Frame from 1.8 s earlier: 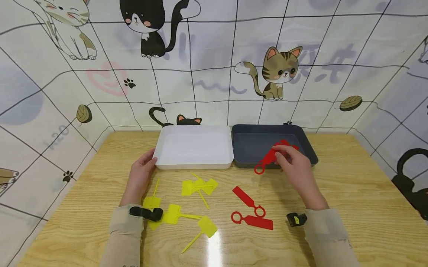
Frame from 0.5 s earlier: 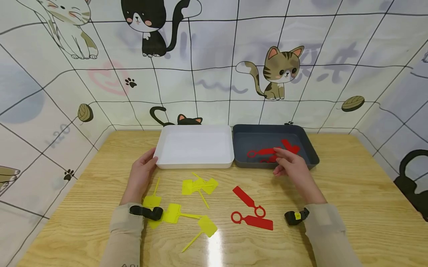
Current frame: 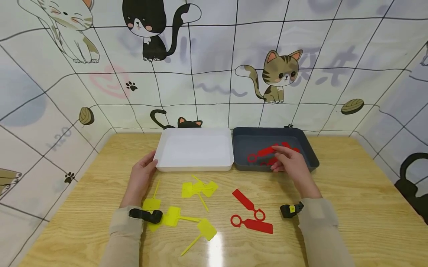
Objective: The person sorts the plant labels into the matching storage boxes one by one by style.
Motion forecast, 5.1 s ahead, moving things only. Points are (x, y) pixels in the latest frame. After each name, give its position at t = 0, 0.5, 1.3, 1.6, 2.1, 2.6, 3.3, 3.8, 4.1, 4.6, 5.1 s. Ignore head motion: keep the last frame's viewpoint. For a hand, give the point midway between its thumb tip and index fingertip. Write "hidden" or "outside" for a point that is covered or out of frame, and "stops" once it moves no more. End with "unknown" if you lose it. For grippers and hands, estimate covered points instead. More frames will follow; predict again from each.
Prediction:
red ring-top plant label: (263, 154) (263, 158) (258, 161) (258, 161) (256, 158) stops
red ring-top plant label: (248, 204) (248, 204) (248, 204) (248, 204) (248, 204) (248, 204) (248, 204) (248, 204) (245, 203) (245, 202) (246, 194)
right hand: (276, 150) (274, 153) (269, 159) (268, 160) (268, 161) (263, 159) (246, 185) (242, 198) (242, 201) (242, 200) (241, 192)

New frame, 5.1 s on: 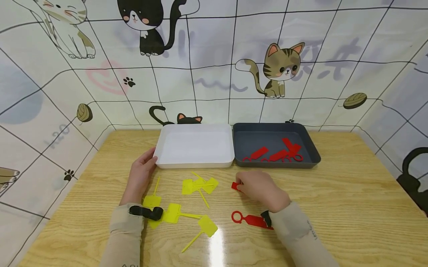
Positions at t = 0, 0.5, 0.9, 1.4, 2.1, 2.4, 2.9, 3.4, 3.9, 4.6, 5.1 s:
red ring-top plant label: (247, 191) (250, 186) (252, 186) (246, 184) (256, 158) (265, 148) (272, 141) (263, 147) (255, 151) (251, 149) (252, 147)
right hand: (242, 188) (242, 178) (244, 172) (247, 170) (268, 147) (284, 140) (290, 142) (277, 147) (269, 150) (264, 152) (264, 152)

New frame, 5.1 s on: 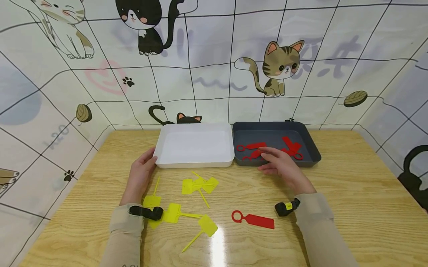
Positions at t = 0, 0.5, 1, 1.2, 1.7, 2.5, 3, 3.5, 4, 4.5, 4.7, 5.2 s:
red ring-top plant label: (253, 220) (253, 220) (253, 220) (253, 220) (253, 220) (250, 220) (251, 220) (250, 218) (253, 206) (240, 198) (242, 193) (250, 170)
right hand: (264, 151) (256, 156) (240, 183) (242, 193) (243, 213) (242, 217) (238, 215) (239, 213) (245, 194) (244, 182) (244, 177) (260, 155)

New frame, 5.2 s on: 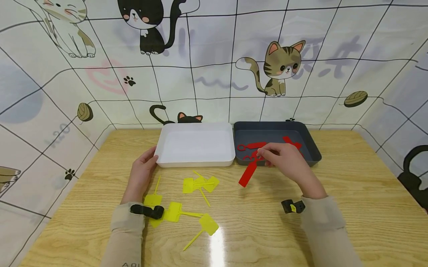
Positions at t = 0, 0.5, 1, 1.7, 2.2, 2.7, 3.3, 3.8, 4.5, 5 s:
red ring-top plant label: (251, 169) (268, 140) (272, 139) (278, 139) (280, 141) (277, 142) (274, 142) (273, 141) (270, 141) (268, 140)
right hand: (261, 154) (284, 135) (289, 136) (295, 139) (292, 142) (289, 145) (285, 148) (284, 149) (278, 150) (281, 148)

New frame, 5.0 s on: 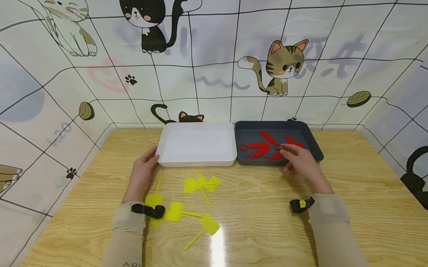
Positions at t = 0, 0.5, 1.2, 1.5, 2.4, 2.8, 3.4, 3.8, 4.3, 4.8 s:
right hand: (283, 148) (308, 136) (334, 141) (329, 146) (320, 150) stops

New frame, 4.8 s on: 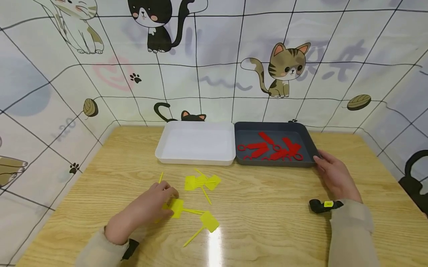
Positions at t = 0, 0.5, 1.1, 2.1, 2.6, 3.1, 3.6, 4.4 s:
yellow T-shaped plant label: (179, 208) (178, 209) (177, 198) (193, 152) (204, 146) (206, 148) (206, 151) (202, 154)
left hand: (177, 208) (176, 208) (181, 202) (198, 154) (202, 148) (209, 151) (207, 151) (203, 154)

